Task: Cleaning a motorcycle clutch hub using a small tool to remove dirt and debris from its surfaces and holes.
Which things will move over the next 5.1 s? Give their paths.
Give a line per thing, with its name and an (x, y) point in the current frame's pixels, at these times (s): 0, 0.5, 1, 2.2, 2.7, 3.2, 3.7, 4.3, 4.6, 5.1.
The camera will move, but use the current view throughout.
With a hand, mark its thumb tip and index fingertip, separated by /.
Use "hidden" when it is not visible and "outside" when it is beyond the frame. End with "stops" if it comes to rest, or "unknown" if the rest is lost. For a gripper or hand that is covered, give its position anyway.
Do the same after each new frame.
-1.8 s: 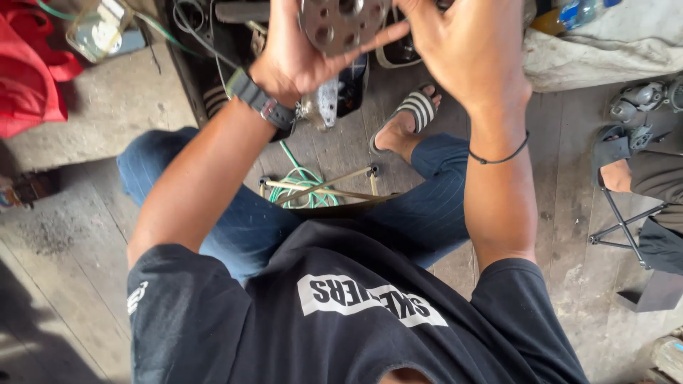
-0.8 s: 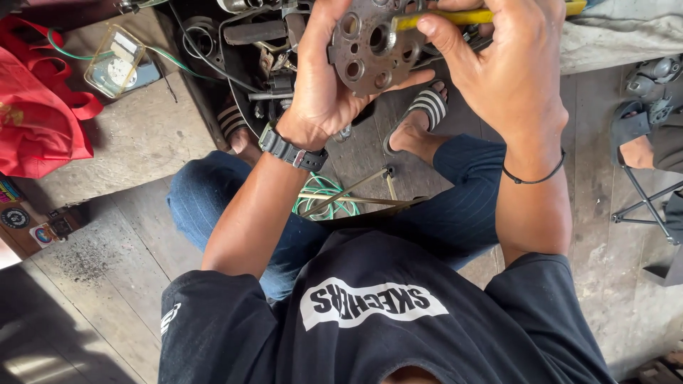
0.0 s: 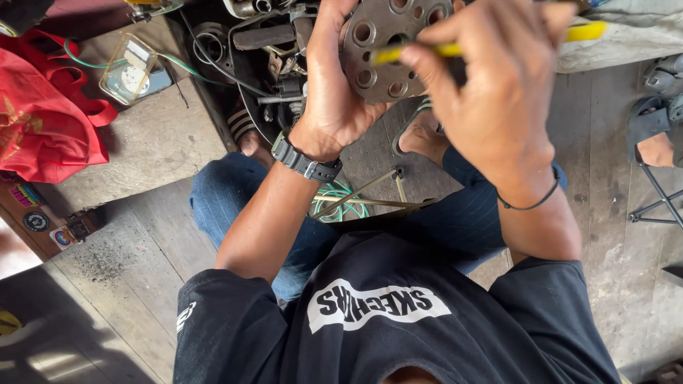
round metal clutch hub with holes: (397, 45) (407, 53) (399, 36) (395, 41) (393, 48) (391, 47) (394, 43) (387, 42) (387, 44) (384, 40)
yellow toothbrush: (475, 46) (455, 65) (437, 82) (434, 86) (453, 62) (452, 63) (436, 86) (450, 65) (458, 61) (432, 83)
left hand: outside/(403, 9) outside/(420, 14) outside/(391, 2) outside/(379, 11) outside/(391, 15) outside/(392, 11) outside/(388, 0) outside outside outside

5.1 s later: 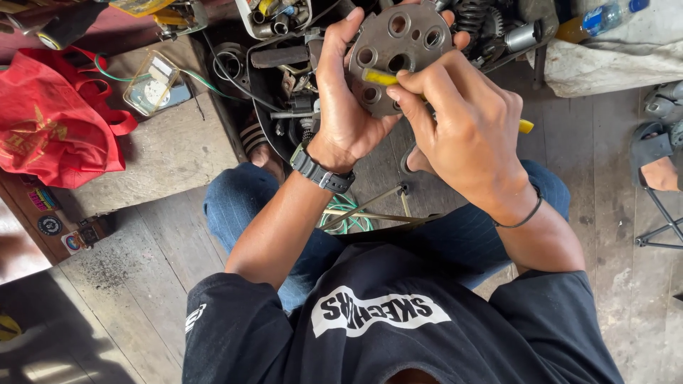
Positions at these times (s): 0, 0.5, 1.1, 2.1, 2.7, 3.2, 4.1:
round metal clutch hub with holes: (399, 61) (394, 63) (394, 64) (397, 68) (403, 75) stops
yellow toothbrush: (443, 99) (456, 84) (441, 104) (464, 79) (497, 41) (472, 65) (476, 63)
left hand: (355, 17)/(408, 18) (349, 19)/(421, 1) (350, 19)/(418, 8) (360, 23)/(430, 9) (372, 25)/(435, 21) (376, 27)/(439, 21) (378, 29)/(438, 22)
right hand: (395, 78)/(416, 84) (401, 70)/(424, 76) (391, 84)/(417, 92) (393, 75)/(423, 74) (420, 47)/(447, 54) (395, 76)/(434, 71) (393, 78)/(439, 76)

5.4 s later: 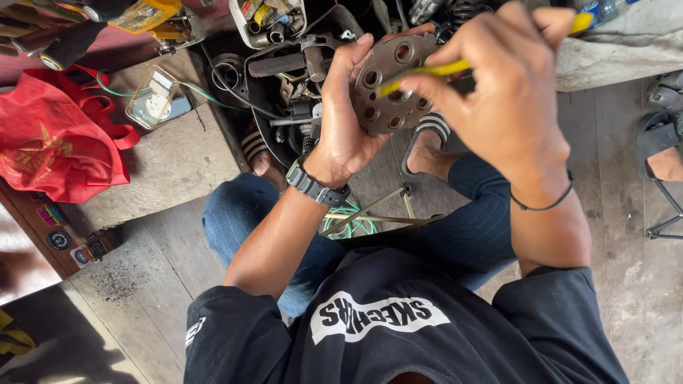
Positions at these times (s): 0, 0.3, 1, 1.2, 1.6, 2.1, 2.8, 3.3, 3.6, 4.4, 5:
round metal clutch hub with holes: (397, 83) (396, 82) (398, 85) (398, 83) (399, 83) (400, 85) (403, 87) (400, 87) (399, 84) (390, 81) (383, 76)
yellow toothbrush: (470, 64) (452, 79) (470, 64) (451, 80) (456, 76) (454, 77) (467, 68) (472, 60) (462, 68) stops
left hand: (366, 39)/(426, 33) (367, 42)/(425, 32) (367, 41)/(425, 34) (369, 41)/(425, 35) (372, 42)/(431, 34) (374, 42)/(434, 34) (375, 44)/(429, 39) (371, 44)/(428, 34) (370, 43)/(428, 33) (359, 39)/(419, 26) (349, 34)/(410, 19)
right hand: (390, 79)/(446, 71) (378, 99)/(432, 84) (387, 78)/(445, 72) (374, 100)/(428, 89) (379, 92)/(432, 82) (378, 91)/(426, 82) (383, 87)/(438, 78) (388, 77)/(445, 70) (382, 92)/(436, 78) (381, 96)/(433, 83) (388, 89)/(438, 80)

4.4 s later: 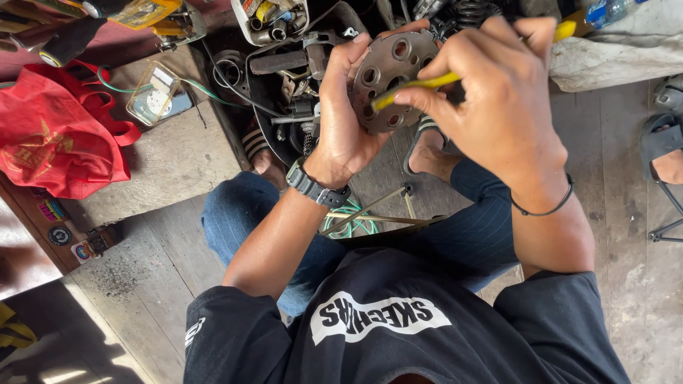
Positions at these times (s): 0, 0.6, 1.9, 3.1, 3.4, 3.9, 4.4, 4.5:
yellow toothbrush: (462, 74) (466, 72) (465, 76) (457, 76) (447, 87) (458, 75) (459, 72) (461, 70)
right hand: (384, 96)/(438, 84) (392, 90)/(443, 81) (391, 97)/(439, 85) (383, 100)/(431, 89) (378, 109)/(424, 95) (386, 98)/(433, 84) (388, 93)/(434, 83) (391, 89)/(437, 80)

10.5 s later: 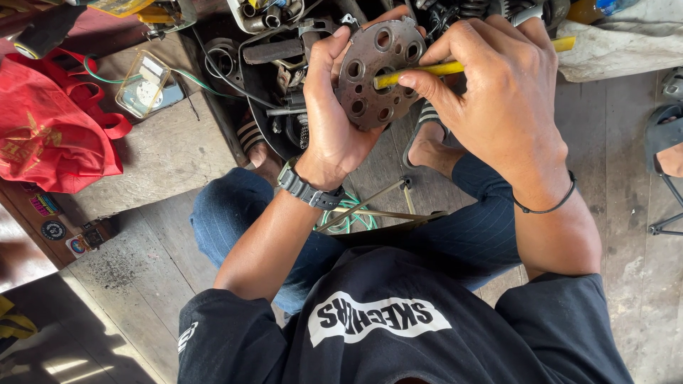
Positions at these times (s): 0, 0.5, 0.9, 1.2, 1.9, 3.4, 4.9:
yellow toothbrush: (465, 66) (458, 73) (465, 68) (469, 64) (468, 67) (457, 77) (457, 78)

